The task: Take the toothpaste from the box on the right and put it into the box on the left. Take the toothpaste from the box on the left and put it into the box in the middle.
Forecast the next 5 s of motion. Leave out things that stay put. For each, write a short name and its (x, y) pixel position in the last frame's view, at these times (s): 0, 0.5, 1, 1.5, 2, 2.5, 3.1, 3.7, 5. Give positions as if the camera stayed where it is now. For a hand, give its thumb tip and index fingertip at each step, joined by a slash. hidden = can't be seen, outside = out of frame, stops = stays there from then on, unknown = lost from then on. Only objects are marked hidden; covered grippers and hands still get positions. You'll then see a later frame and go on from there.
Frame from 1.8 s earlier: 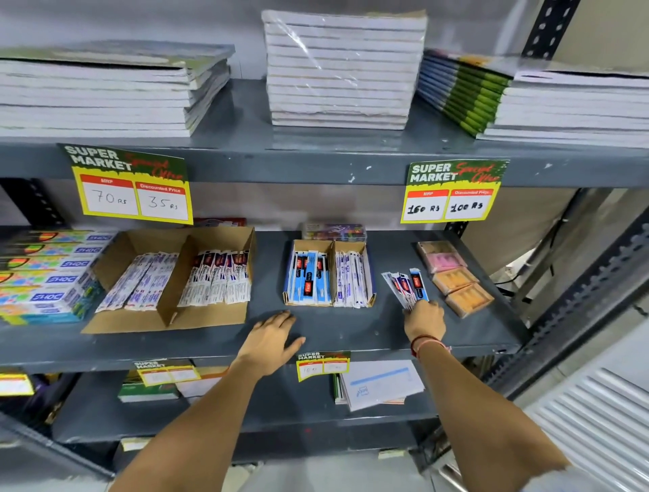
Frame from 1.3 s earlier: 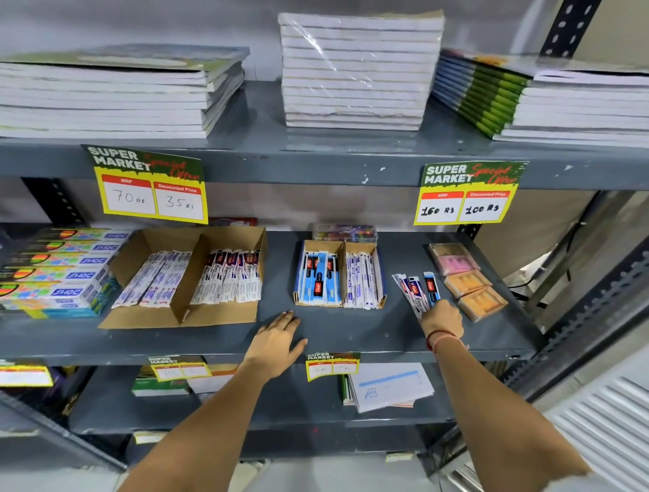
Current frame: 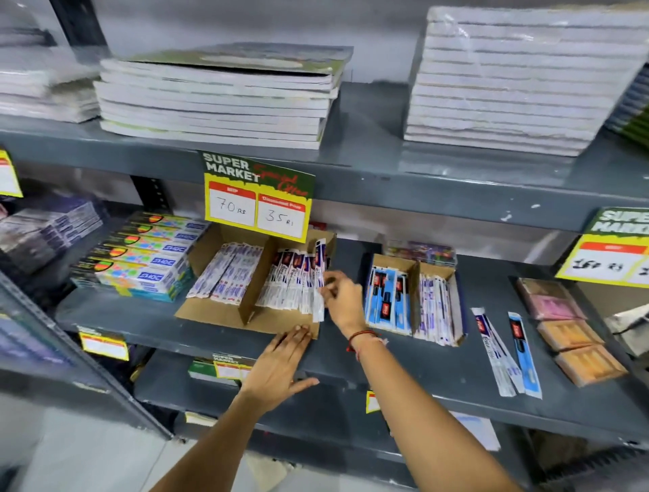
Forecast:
white toothpaste packet with red logo: (492, 351) (492, 351) (492, 351) (492, 351) (499, 338) (484, 325) (347, 289) (311, 266) hidden
left hand: (320, 370)/(302, 346) (318, 371)/(302, 341) (316, 377)/(302, 337) (325, 372)/(307, 336) (323, 379)/(306, 335) (316, 374)/(293, 338) (314, 373)/(293, 333) (316, 377)/(297, 336) (353, 383)/(338, 336)
right hand: (326, 289)/(324, 278) (319, 292)/(310, 290) (325, 294)/(317, 282) (473, 321)/(475, 327) (494, 352)/(504, 354) (472, 325)/(468, 323) (343, 290)/(344, 289) (324, 275)/(311, 266) (408, 291)/(394, 287)

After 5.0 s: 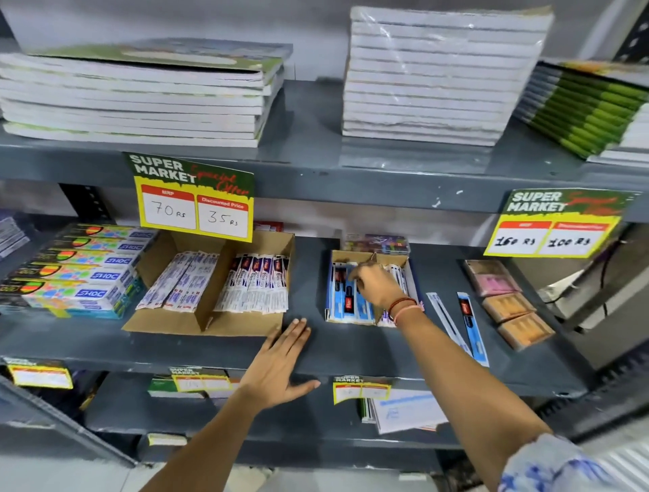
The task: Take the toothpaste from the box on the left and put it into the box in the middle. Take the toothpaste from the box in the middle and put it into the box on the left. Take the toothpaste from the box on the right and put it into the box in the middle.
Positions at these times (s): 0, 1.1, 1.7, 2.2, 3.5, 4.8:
blue toothpaste packet with white back: (349, 294) (351, 300) (354, 252) (345, 284) hidden hidden
right hand: (367, 282)/(353, 279) (356, 288)/(349, 290) (362, 254)/(361, 251) (347, 278)/(350, 274) (465, 316)/(473, 320) (451, 334)/(457, 334)

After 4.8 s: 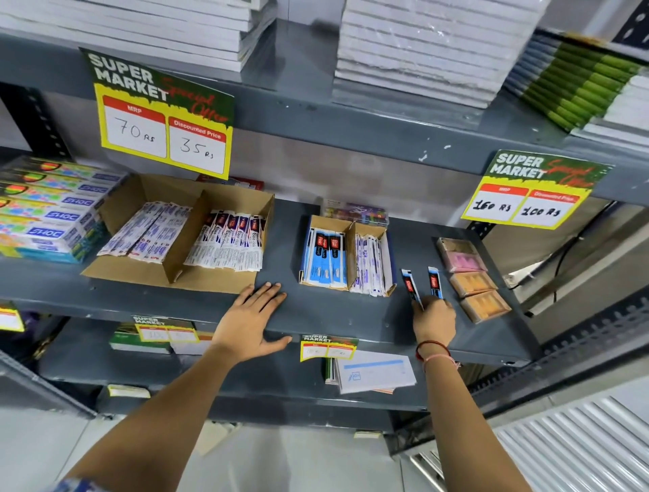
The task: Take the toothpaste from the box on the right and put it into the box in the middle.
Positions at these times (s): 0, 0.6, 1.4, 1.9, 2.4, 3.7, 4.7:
blue toothpaste packet with white back: (412, 289) (422, 262) (320, 227) (320, 229) hidden hidden hidden
blue toothpaste packet with white back: (435, 285) (435, 285) (435, 285) (435, 285) (435, 285) (383, 266) (335, 235)
right hand: (417, 303)/(423, 304) (412, 284)/(420, 284) (329, 247)/(328, 247) (335, 250)/(331, 248) (412, 258)/(412, 258) (368, 272)/(380, 273) (332, 249)/(332, 248)

